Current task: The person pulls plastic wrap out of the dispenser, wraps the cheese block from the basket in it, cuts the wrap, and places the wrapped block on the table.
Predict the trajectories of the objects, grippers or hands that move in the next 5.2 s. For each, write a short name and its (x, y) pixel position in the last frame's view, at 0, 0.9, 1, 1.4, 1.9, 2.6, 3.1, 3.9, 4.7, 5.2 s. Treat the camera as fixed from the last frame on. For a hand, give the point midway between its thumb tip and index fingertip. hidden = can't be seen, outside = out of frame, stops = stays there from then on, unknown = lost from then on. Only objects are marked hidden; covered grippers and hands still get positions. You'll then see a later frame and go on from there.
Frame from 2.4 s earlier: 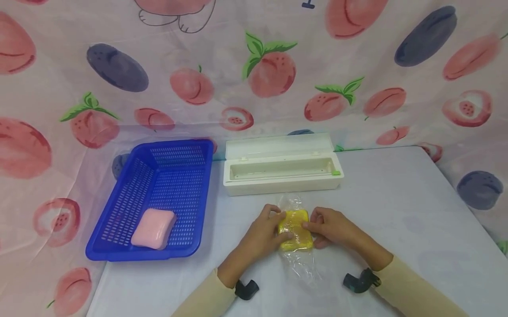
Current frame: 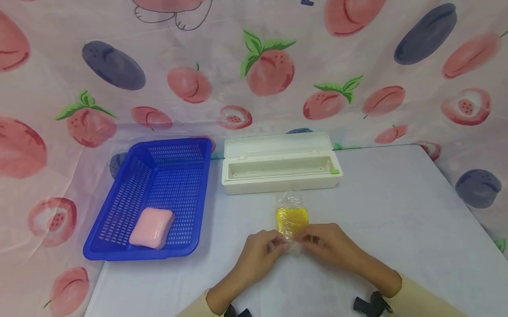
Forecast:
yellow cheese block in plastic wrap: (293, 226) (292, 226) (292, 226) (292, 227) (292, 226) (292, 227) (295, 226) (282, 227) (281, 226) (279, 224)
left hand: (290, 245) (291, 237) (292, 236) (289, 228) (289, 234) (294, 234) (294, 239) (284, 226) (282, 230) (279, 253)
right hand: (300, 244) (296, 238) (297, 235) (297, 233) (299, 232) (302, 234) (308, 229) (314, 227) (293, 259) (291, 250)

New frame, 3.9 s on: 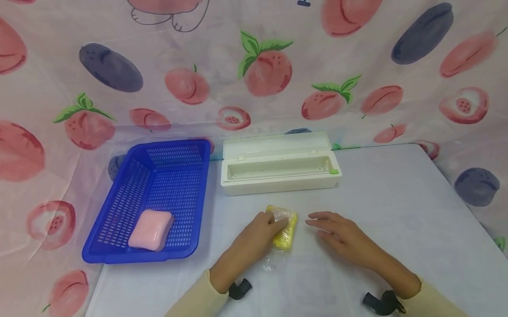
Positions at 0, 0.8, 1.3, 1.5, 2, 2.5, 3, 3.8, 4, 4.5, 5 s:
yellow cheese block in plastic wrap: (282, 227) (280, 227) (278, 225) (279, 226) (280, 228) (281, 228) (282, 228) (282, 231) (283, 236) stops
left hand: (284, 227) (281, 231) (278, 254) (281, 252) (280, 234) (277, 233) (277, 240) (276, 239) (277, 236) (276, 229) (281, 225)
right hand: (313, 227) (293, 259) (291, 251) (290, 244) (288, 239) (289, 233) (289, 241) (292, 242) (292, 238) (293, 222) (293, 224)

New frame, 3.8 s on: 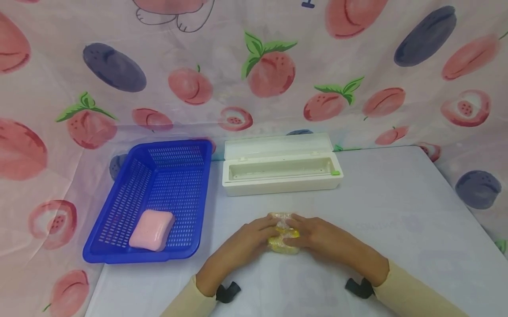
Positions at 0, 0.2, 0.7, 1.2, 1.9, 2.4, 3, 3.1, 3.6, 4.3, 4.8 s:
yellow cheese block in plastic wrap: (283, 232) (284, 238) (287, 245) (290, 240) (300, 231) (332, 223) (369, 207) (372, 206) (377, 204) (377, 206) (373, 211)
left hand: (277, 240) (278, 237) (278, 230) (282, 226) (284, 217) (316, 218) (360, 215) (364, 216) (371, 219) (367, 220) (319, 220)
right hand: (293, 243) (294, 239) (295, 223) (294, 225) (308, 222) (342, 215) (382, 205) (386, 203) (391, 200) (391, 201) (381, 185)

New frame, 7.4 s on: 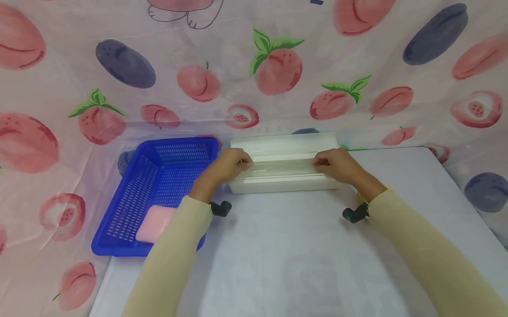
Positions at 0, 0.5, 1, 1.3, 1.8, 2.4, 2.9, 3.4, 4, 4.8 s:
clear plastic wrap sheet: (283, 166) (287, 167) (288, 171) (290, 176) (290, 183) (291, 185) (294, 200) (297, 219) (296, 235) (292, 237)
left hand: (252, 165) (251, 170) (250, 175) (249, 184) (249, 197) (248, 198) (244, 223) (245, 260) (257, 303) (265, 284)
right hand: (315, 167) (326, 168) (331, 169) (334, 176) (340, 187) (346, 190) (359, 206) (376, 235) (354, 284) (336, 269)

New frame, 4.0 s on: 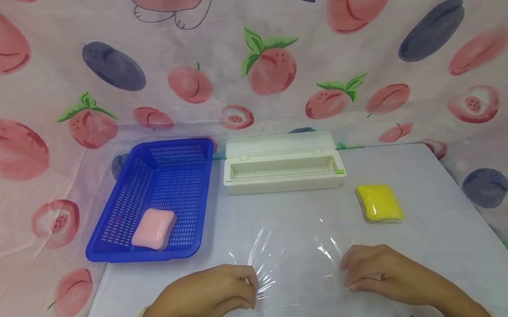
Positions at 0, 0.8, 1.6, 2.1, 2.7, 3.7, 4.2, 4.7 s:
left hand: (253, 308) (263, 287) (270, 263) (267, 259) (268, 259) (195, 207) (162, 209) (158, 216)
right hand: (351, 287) (333, 270) (330, 255) stops

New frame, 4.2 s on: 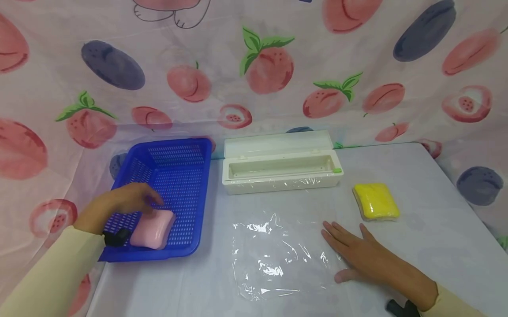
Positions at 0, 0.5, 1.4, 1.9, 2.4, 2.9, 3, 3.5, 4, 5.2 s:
pink cheese block: (152, 229) (152, 229) (151, 213) (186, 204) (275, 230) (290, 235) stops
left hand: (161, 209) (157, 215) (144, 205) (171, 207) (260, 232) (277, 237) (277, 238) (281, 242) (279, 243) (253, 291)

